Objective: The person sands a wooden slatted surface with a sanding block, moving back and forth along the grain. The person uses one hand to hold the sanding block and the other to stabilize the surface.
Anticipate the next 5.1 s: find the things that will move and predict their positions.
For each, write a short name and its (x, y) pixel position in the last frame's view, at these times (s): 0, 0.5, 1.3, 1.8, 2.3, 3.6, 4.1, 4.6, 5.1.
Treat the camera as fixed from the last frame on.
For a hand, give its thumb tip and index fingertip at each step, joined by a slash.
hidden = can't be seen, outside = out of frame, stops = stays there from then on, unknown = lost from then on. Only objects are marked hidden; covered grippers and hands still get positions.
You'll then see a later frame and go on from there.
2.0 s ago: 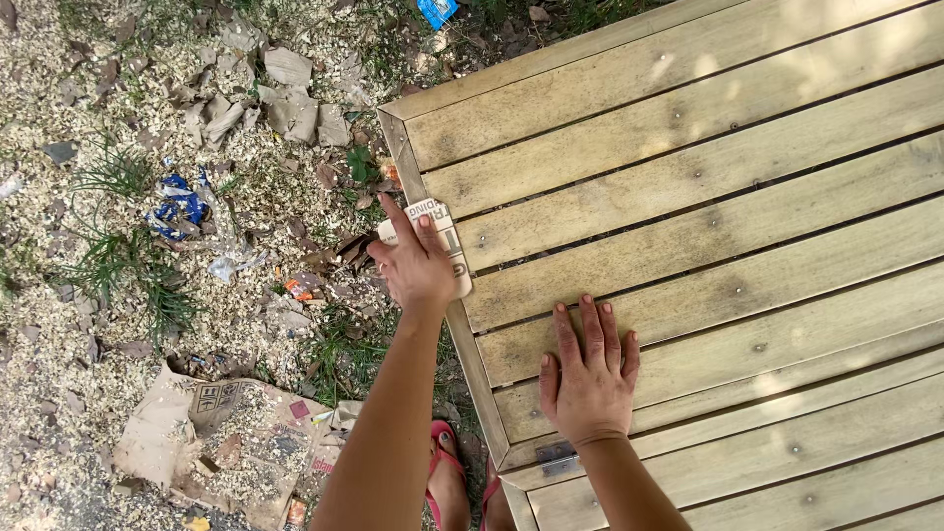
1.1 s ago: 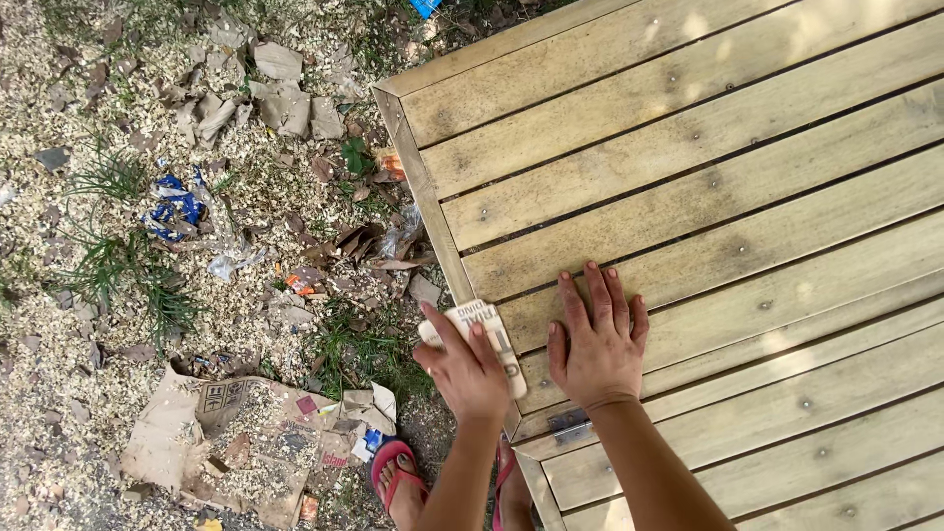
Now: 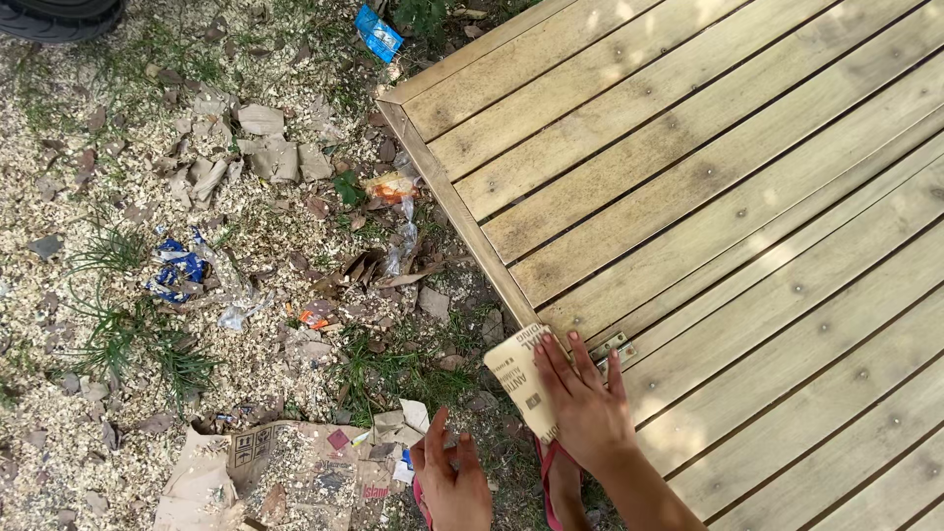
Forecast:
folded sandpaper with printed beige backing: (531, 381) (508, 332) (521, 353) (500, 359) (506, 339) (536, 369) (539, 385) (540, 350) (525, 318)
left hand: (466, 434)/(442, 407) (472, 403)/(450, 374) (509, 273)/(480, 261) (503, 275)/(486, 268) (500, 283)/(480, 286) (495, 286)/(470, 293) (460, 271)/(442, 259) (408, 330)/(394, 315) (416, 331)/(403, 313)
right hand: (561, 388)/(533, 338) (559, 376)/(532, 320) (555, 397)/(531, 335) (528, 398)/(512, 345) (548, 389)/(522, 330) (549, 395)/(548, 344) (561, 385)/(534, 335) (572, 364)/(537, 310) (552, 344)/(526, 285)

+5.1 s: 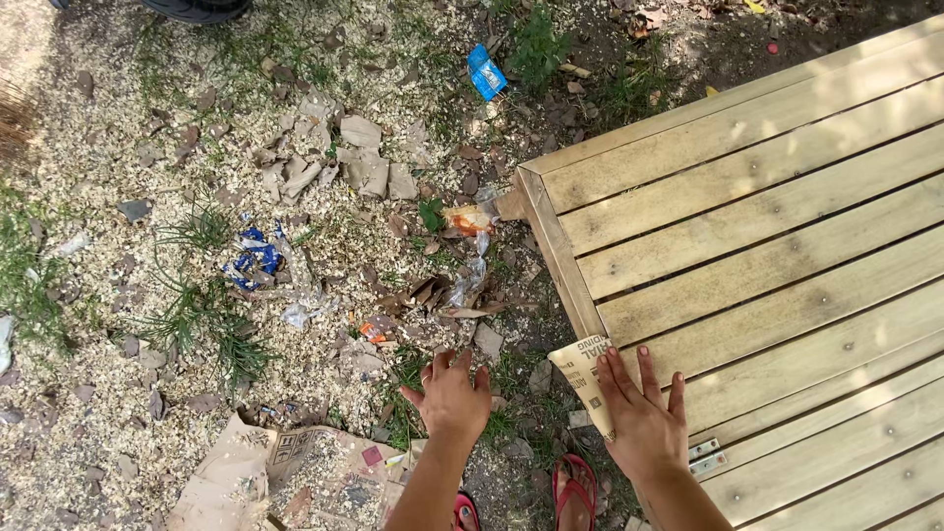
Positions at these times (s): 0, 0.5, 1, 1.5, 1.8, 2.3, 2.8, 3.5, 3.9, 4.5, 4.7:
folded sandpaper with printed beige backing: (590, 383) (563, 353) (561, 344) (570, 366) (505, 230) (696, 207) (701, 166) (733, 164) (692, 161) (709, 182) (689, 195)
left hand: (481, 373)/(467, 350) (503, 311)/(485, 293) (467, 302)/(448, 289) (474, 293)/(454, 282) (469, 287)/(448, 276) (524, 247)/(509, 248) (497, 271)/(499, 290) (490, 278)/(471, 276) stops
right hand: (613, 416)/(598, 352) (585, 367)/(567, 312) (584, 391)/(570, 315) (594, 386)/(577, 328) (535, 273)/(523, 220) (692, 235)/(688, 182) (688, 184)/(673, 154) (706, 186)/(711, 150) (690, 179)/(665, 161) (707, 218)/(681, 180) (676, 217)/(669, 182)

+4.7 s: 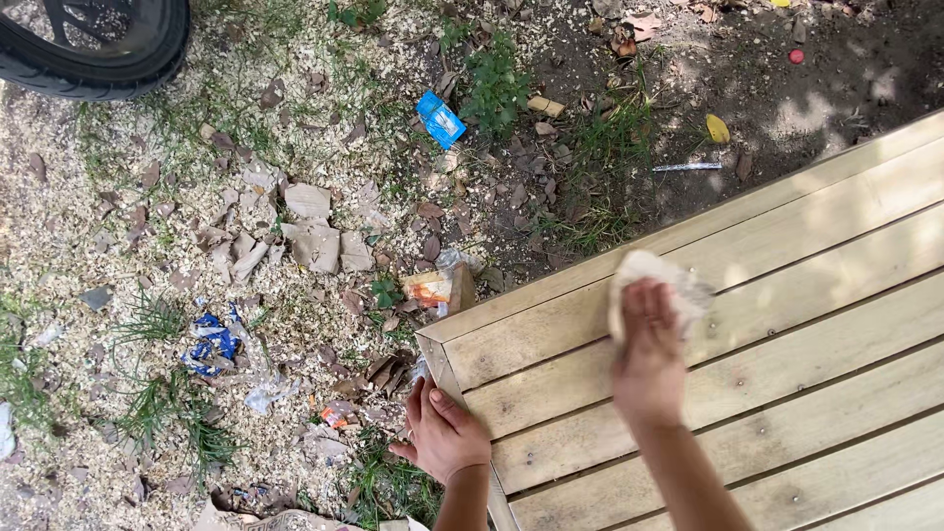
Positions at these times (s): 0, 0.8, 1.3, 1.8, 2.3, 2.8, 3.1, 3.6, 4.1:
folded sandpaper with printed beige backing: (656, 299) (568, 406) (495, 478) (630, 477) (735, 411) (471, 483) (544, 431) (640, 403) (520, 461)
left hand: (434, 391)/(428, 371) (418, 387)/(413, 379) (408, 376)/(395, 367) (518, 391)/(525, 344) (536, 387)/(542, 338) (491, 454)/(509, 427) (515, 500)/(551, 438) (637, 447)/(680, 410) (510, 506)/(557, 463)
right hand: (640, 324)/(632, 283) (571, 427)/(551, 402) (485, 494)/(485, 455) (574, 469)/(634, 444) (673, 397)/(738, 378) (506, 489)/(494, 469) (616, 484)/(662, 468) (709, 502)/(770, 502) (708, 506)/(772, 505)

